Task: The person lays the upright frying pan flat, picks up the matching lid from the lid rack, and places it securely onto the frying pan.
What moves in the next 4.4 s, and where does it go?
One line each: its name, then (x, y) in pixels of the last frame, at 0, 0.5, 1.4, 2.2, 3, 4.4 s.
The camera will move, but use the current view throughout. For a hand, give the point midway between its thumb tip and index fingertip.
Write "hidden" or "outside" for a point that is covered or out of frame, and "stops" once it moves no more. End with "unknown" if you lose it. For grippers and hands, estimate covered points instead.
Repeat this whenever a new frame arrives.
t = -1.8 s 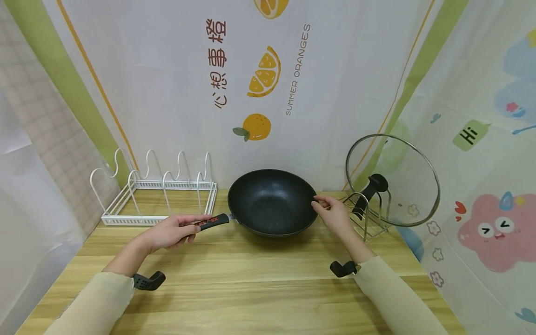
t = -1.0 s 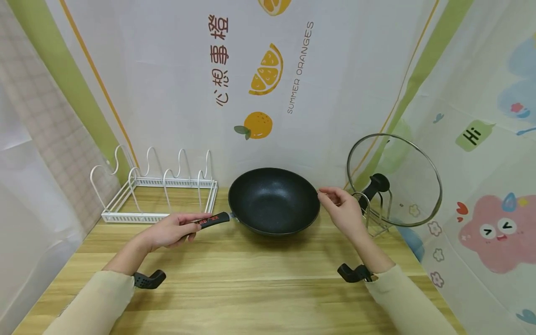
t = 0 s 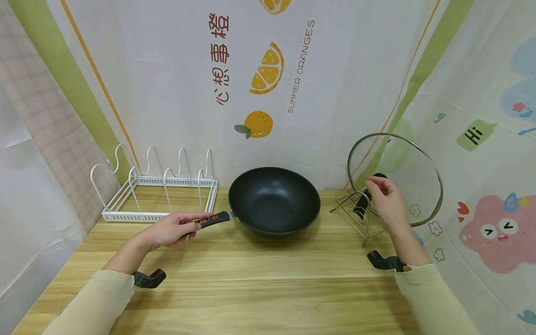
right hand: (365, 179) (374, 187) (363, 187) (360, 184) (360, 186) (361, 181)

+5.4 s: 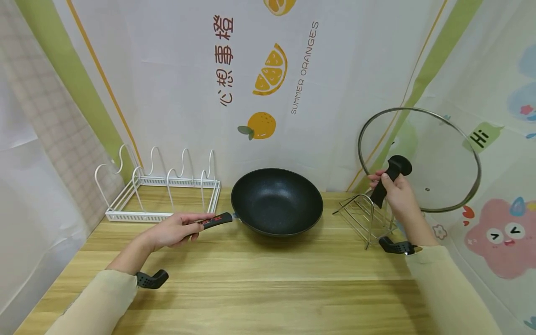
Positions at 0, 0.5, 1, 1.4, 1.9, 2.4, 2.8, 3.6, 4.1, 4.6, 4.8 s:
glass lid with black handle: (418, 161) (423, 150) (418, 146) (407, 145) (388, 145) (362, 153) (350, 159) (333, 168) (320, 177) (311, 185) (309, 187)
right hand: (377, 173) (381, 167) (380, 167) (377, 168) (369, 168) (357, 169) (348, 173) (335, 182) (330, 187) (321, 183) (318, 182)

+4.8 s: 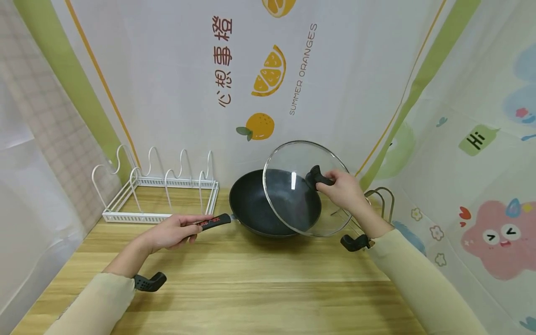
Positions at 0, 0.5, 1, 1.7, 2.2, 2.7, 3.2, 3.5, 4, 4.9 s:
glass lid with black handle: (307, 188) (296, 193) (281, 198) (277, 200) stops
right hand: (317, 183) (302, 185) (289, 187) (281, 189) (277, 190) (275, 190) (274, 190) (274, 189) (274, 187) (293, 190)

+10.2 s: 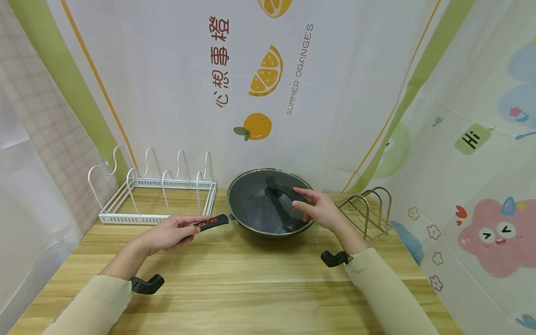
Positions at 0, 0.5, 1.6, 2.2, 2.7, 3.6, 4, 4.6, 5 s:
right hand: (289, 196) (288, 197) (286, 197) (286, 198) (284, 197) (281, 199) (280, 199) stops

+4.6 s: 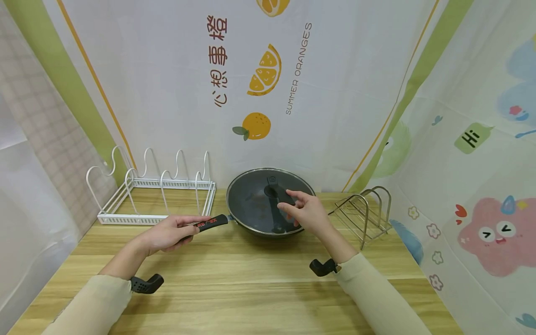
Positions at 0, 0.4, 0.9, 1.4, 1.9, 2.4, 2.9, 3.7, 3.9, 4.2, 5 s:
right hand: (277, 199) (276, 199) (275, 199) (275, 199) (275, 198) (274, 198) (271, 200) (262, 197) (261, 197) (260, 196) (255, 196)

